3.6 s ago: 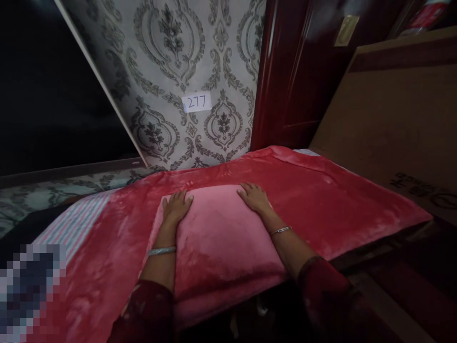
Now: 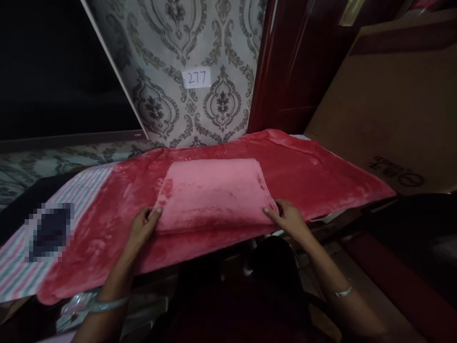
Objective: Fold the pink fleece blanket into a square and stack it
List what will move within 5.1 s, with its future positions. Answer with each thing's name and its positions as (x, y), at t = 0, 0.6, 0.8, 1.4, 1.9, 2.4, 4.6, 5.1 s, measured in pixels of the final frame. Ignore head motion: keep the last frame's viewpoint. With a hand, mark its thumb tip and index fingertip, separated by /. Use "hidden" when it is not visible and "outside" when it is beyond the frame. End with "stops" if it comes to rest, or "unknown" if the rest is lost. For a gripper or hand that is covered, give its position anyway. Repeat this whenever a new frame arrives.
pink fleece blanket: (216, 195) (217, 194) (217, 195) (216, 195) (215, 197) (212, 194) (205, 193) (235, 194)
left hand: (161, 208)/(159, 213) (162, 212)/(162, 214) (165, 221)/(164, 212) (197, 193)/(189, 176) (205, 195)/(198, 179) (200, 180)/(195, 170) unknown
right hand: (264, 207)/(268, 204) (272, 211)/(273, 209) (272, 212)/(275, 209) (234, 195)/(235, 177) (224, 197)/(226, 181) (228, 180)/(230, 169) (279, 181)/(281, 165) (271, 214)/(284, 197)

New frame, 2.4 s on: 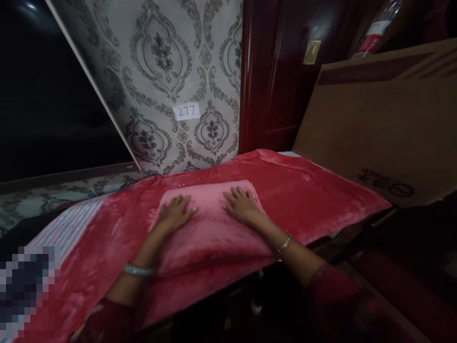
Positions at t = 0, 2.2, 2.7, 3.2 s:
pink fleece blanket: (208, 224) (200, 226) (232, 224) (231, 221)
right hand: (223, 208)/(225, 195) (274, 206)/(275, 188) (271, 245)/(282, 222) (270, 194)/(268, 187)

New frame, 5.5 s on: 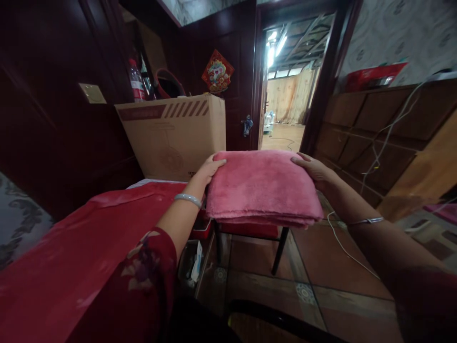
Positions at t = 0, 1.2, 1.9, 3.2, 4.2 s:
red fleece blanket: (79, 262) (79, 262) (79, 262) (79, 262) outside
left hand: (227, 160)/(225, 153) (253, 179)/(245, 156) (219, 281)/(231, 267) unknown

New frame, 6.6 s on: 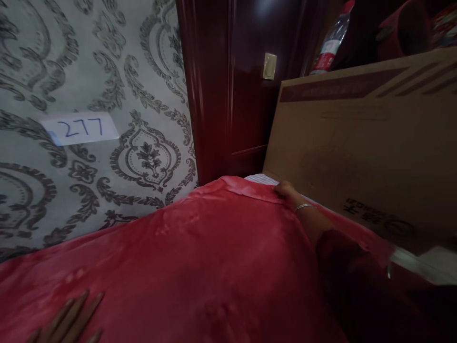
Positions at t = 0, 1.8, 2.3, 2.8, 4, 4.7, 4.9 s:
red fleece blanket: hidden (177, 269) (174, 270) (166, 303) outside outside outside

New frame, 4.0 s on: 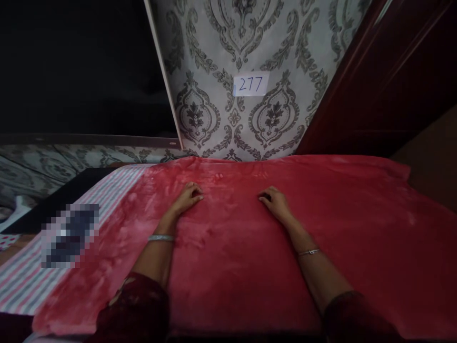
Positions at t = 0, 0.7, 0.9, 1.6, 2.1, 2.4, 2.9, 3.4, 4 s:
red fleece blanket: (239, 233) (241, 234) (241, 234) (244, 234) (241, 238) (239, 233) (242, 233) (248, 240) (253, 249)
left hand: (202, 197)/(201, 196) (196, 186)/(196, 189) (196, 186)/(198, 189) (189, 195)/(191, 195) (171, 188)/(172, 192) (173, 184)/(172, 191) (161, 177)/(161, 189) (150, 206)/(151, 216) (170, 234)/(169, 233)
right hand: (260, 197)/(256, 197) (268, 190)/(264, 193) (267, 191)/(262, 193) (264, 195)/(263, 196) (262, 195)/(260, 197) (264, 192)/(260, 195) (273, 189)/(268, 191) (300, 224)/(292, 223) (291, 235)/(287, 239)

